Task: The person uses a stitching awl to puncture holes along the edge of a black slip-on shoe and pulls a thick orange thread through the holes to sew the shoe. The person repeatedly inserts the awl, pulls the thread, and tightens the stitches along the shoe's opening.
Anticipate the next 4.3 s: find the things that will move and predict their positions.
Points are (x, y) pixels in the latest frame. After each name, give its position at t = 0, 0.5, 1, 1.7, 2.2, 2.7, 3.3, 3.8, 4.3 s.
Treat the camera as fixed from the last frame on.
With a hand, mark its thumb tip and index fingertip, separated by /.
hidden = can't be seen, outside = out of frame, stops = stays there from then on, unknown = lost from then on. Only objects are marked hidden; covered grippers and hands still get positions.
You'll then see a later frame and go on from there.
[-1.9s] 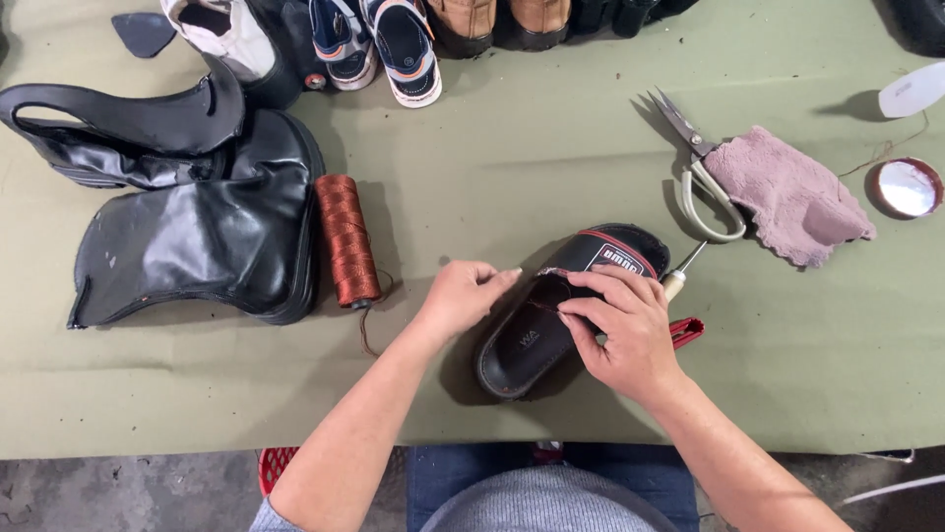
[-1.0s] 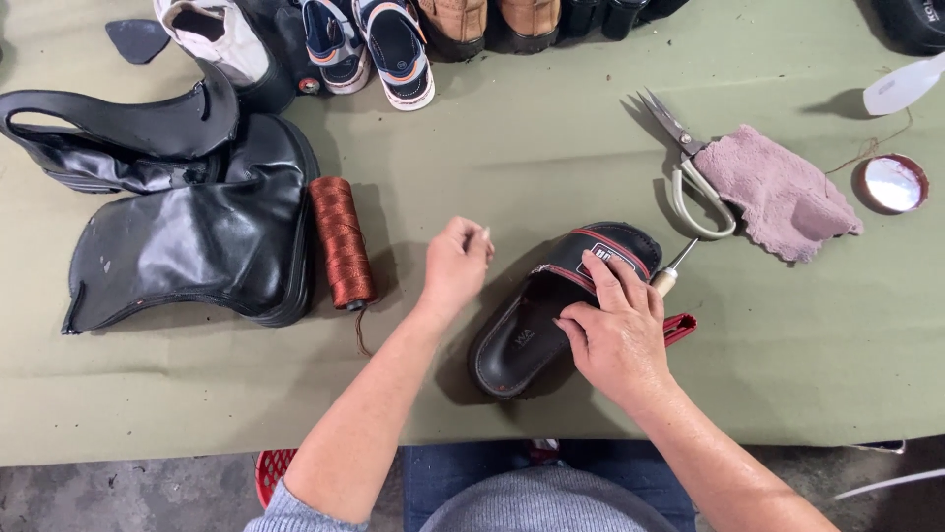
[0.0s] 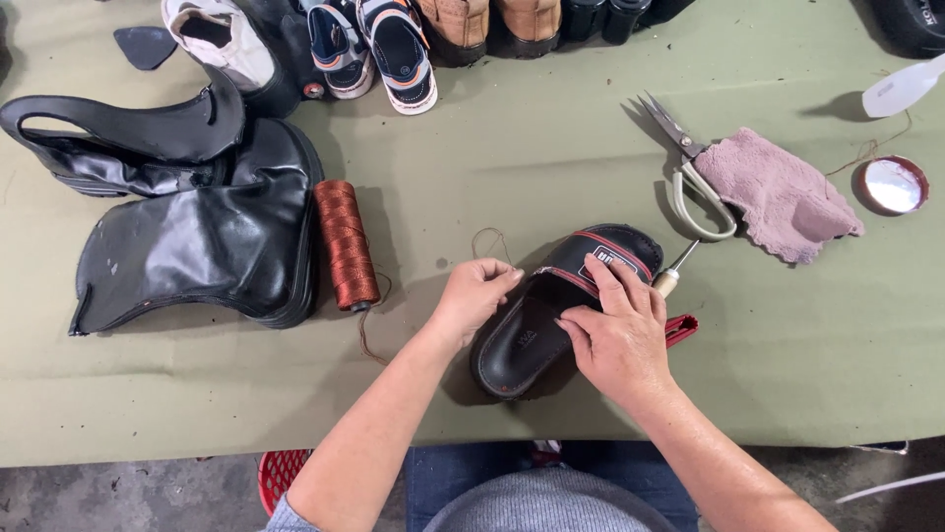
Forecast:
wooden-handled stitching awl: (667, 279) (667, 279) (667, 279) (667, 279) (667, 279) (667, 279) (660, 295) (802, 288) (597, 343)
length of orange stitching thread: (499, 245) (499, 247) (416, 212) (503, 275) (514, 274) (460, 276) (433, 282) stops
red thread snips: (676, 330) (676, 330) (676, 330) (676, 330) (651, 351) stops
left hand: (516, 274)/(518, 277) (510, 269)/(514, 277) (331, 146)/(332, 148) (520, 294)/(513, 299) (509, 272)/(512, 273) (420, 240)/(422, 250) (367, 272)/(368, 276) (386, 281)/(387, 284) (523, 314)/(521, 300)
right hand: (562, 319)/(572, 317) (563, 319)/(574, 319) (563, 319)/(574, 320) (570, 324)/(579, 323) (662, 332)/(670, 304) (664, 344)/(659, 321) (652, 292)/(656, 282) (826, 282)/(804, 255) (595, 369)/(596, 329)

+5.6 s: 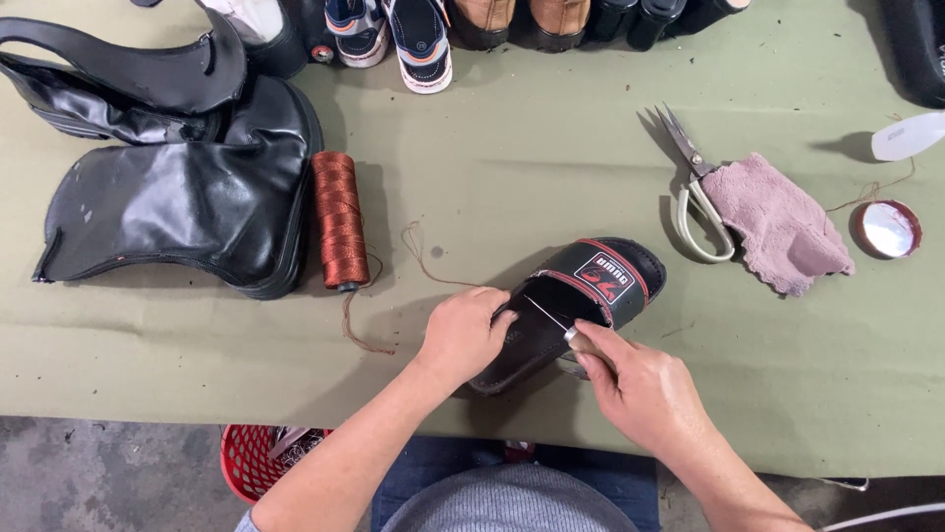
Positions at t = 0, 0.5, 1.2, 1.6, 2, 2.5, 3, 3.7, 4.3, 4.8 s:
wooden-handled stitching awl: (577, 340) (577, 340) (568, 334) (555, 326) (556, 329) (561, 337) (561, 339) (561, 340) stops
length of orange stitching thread: (430, 273) (430, 273) (430, 273) (430, 273) (430, 273) (429, 268) (439, 254) (525, 266) (458, 251) (457, 263)
left hand: (510, 312)/(508, 310) (510, 312)/(508, 311) (509, 311)/(508, 311) (505, 311)/(499, 314) (509, 316)/(509, 302) (494, 284)/(499, 303) (523, 271)/(521, 264) (529, 270)/(527, 258) (480, 287)/(499, 285) (515, 311)/(516, 298)
right hand: (587, 356)/(582, 323) (586, 355)/(581, 325) (576, 346)/(568, 321) (560, 339)/(555, 314) (558, 338)/(554, 319) (573, 341)/(559, 323) stops

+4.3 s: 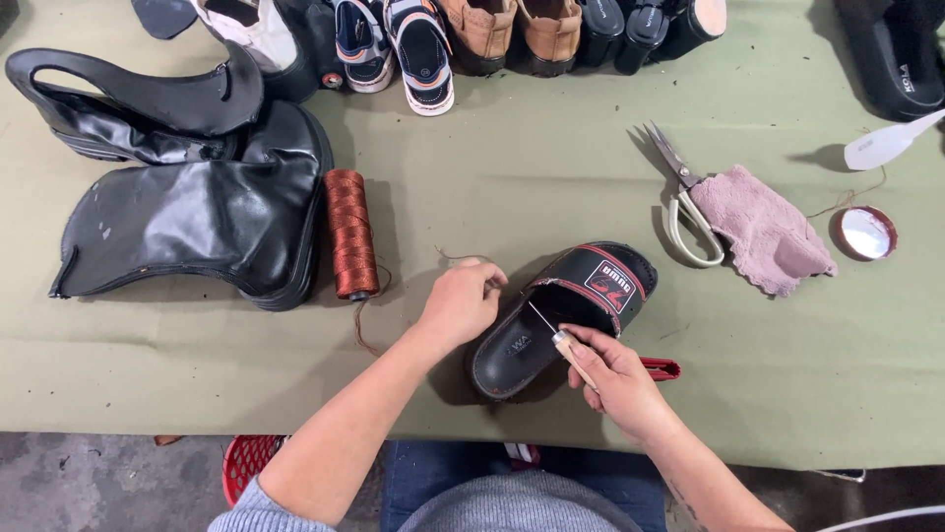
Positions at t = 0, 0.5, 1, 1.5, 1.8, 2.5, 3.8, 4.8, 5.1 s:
wooden-handled stitching awl: (565, 346) (564, 346) (565, 358) (573, 359) (606, 400) (594, 362) (679, 314) (671, 318) (671, 318)
length of orange stitching thread: (465, 259) (464, 270) (464, 270) (464, 270) (543, 315) (547, 299) (538, 279) (535, 283) (546, 288)
left hand: (486, 293)/(504, 290) (520, 314)/(520, 303) (518, 314)/(514, 305) (523, 317)/(509, 308) (520, 314)/(501, 309) (537, 298)/(543, 299) (518, 285)/(536, 275) (522, 280)/(533, 267) (530, 291)/(541, 278)
right hand: (574, 345)/(559, 331) (575, 346)/(559, 328) (580, 358)/(561, 342) (581, 373)/(571, 344) (620, 406)/(598, 370) (603, 373)/(591, 337) (679, 334)/(700, 306) (542, 299)/(545, 302) (560, 293)/(554, 296)

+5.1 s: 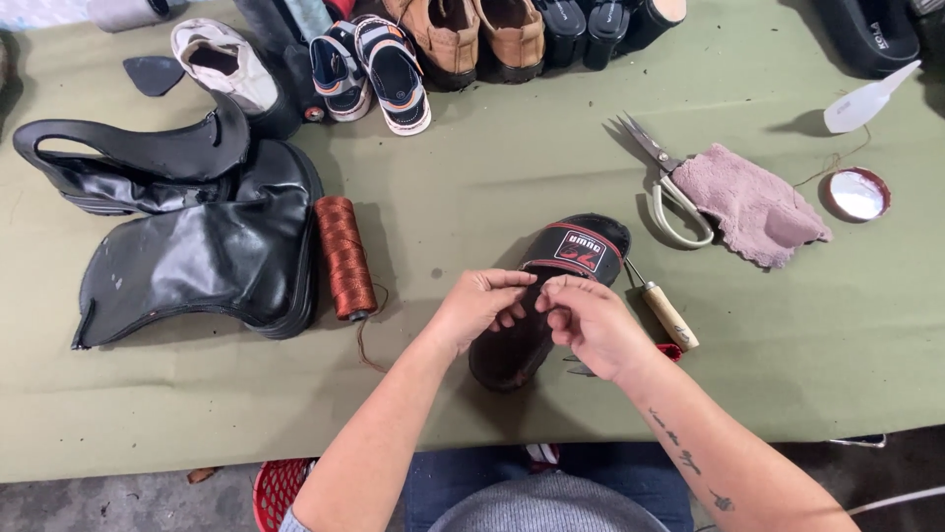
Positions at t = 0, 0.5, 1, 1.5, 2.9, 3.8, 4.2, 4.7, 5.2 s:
wooden-handled stitching awl: (659, 301) (659, 301) (659, 301) (659, 301) (659, 301) (654, 301) (666, 312) (558, 319) (559, 320)
length of orange stitching thread: (536, 287) (537, 285) (565, 286) (511, 296) (484, 281) (450, 261) stops
left hand: (521, 292)/(530, 277) (516, 280)/(518, 274) (563, 286)/(568, 287) (494, 280)/(494, 293) (399, 194)/(406, 199) (510, 323)/(495, 296) (494, 302)/(491, 283) stops
right hand: (549, 290)/(543, 294) (560, 302)/(550, 303) (546, 305)/(542, 305) (521, 339)/(531, 313) (533, 336)/(532, 340) (652, 318)/(667, 295) (672, 331)/(669, 309) (572, 340)/(557, 310) (569, 337)/(560, 312)

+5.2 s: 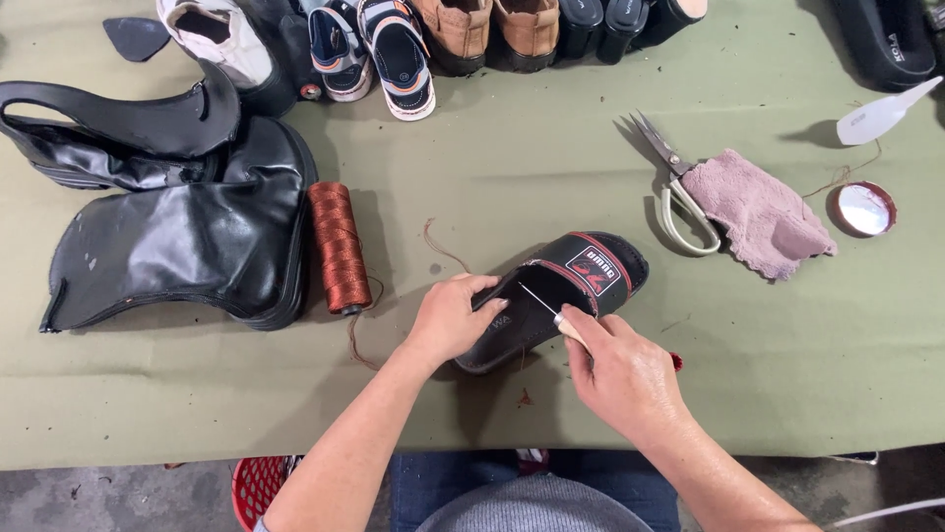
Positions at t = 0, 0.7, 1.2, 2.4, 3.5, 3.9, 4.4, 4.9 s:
black slide sandal with red-trimmed strap: (549, 300) (550, 300) (555, 300) (555, 301) (559, 328) stops
wooden-handled stitching awl: (565, 325) (563, 324) (559, 323) (541, 313) (561, 348) stops
length of orange stitching thread: (450, 256) (450, 256) (450, 256) (450, 256) (498, 285) (484, 276) (514, 295) (521, 290)
left hand: (497, 303)/(495, 282) (498, 301)/(495, 282) (497, 304)/(494, 299) (499, 313)/(491, 297) (489, 273)/(489, 285) (501, 292)/(499, 320) (512, 286)/(505, 277) (529, 277)/(523, 277)
right hand: (574, 343)/(566, 316) (573, 345)/(564, 316) (575, 346)/(561, 318) (546, 336)/(540, 301) (551, 376)/(561, 327) (551, 380)/(562, 330) (566, 364)/(562, 329) (563, 362)/(561, 336)

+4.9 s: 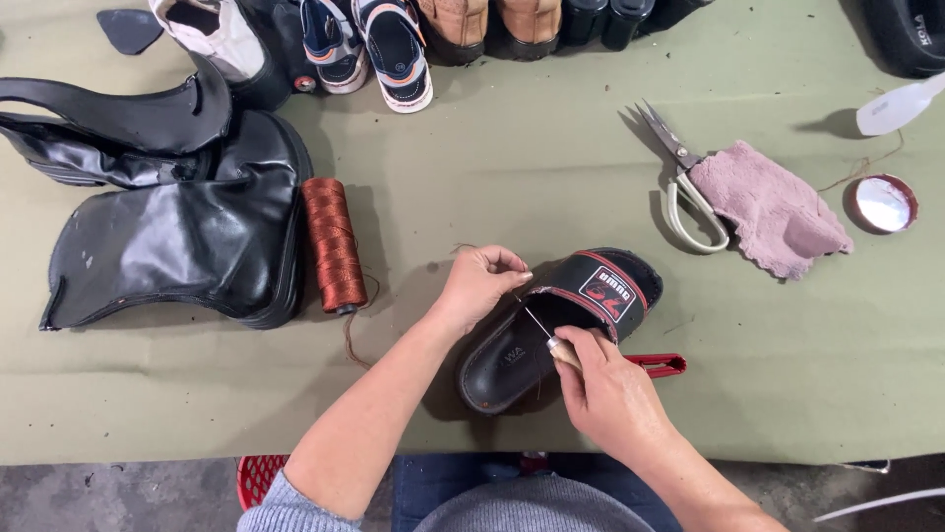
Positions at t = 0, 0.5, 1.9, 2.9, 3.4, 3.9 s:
black slide sandal with red-trimmed strap: (558, 328) (558, 328) (569, 338) (576, 267) (571, 290) (573, 283)
wooden-handled stitching awl: (560, 350) (562, 359) (564, 378) (575, 360) (598, 360) (615, 362)
length of orange stitching thread: (520, 290) (469, 244) (469, 244) (516, 270) (541, 284) (545, 286)
left hand: (529, 276)/(523, 276) (479, 295)/(490, 266) (523, 334)/(519, 330) (518, 260)/(509, 274) (518, 299)/(504, 301) (528, 291)/(513, 312)
right hand: (562, 365)/(561, 338) (560, 380)/(557, 341) (575, 379)/(555, 362) (582, 360)/(567, 335) (597, 374)/(594, 333) (613, 385)/(621, 337)

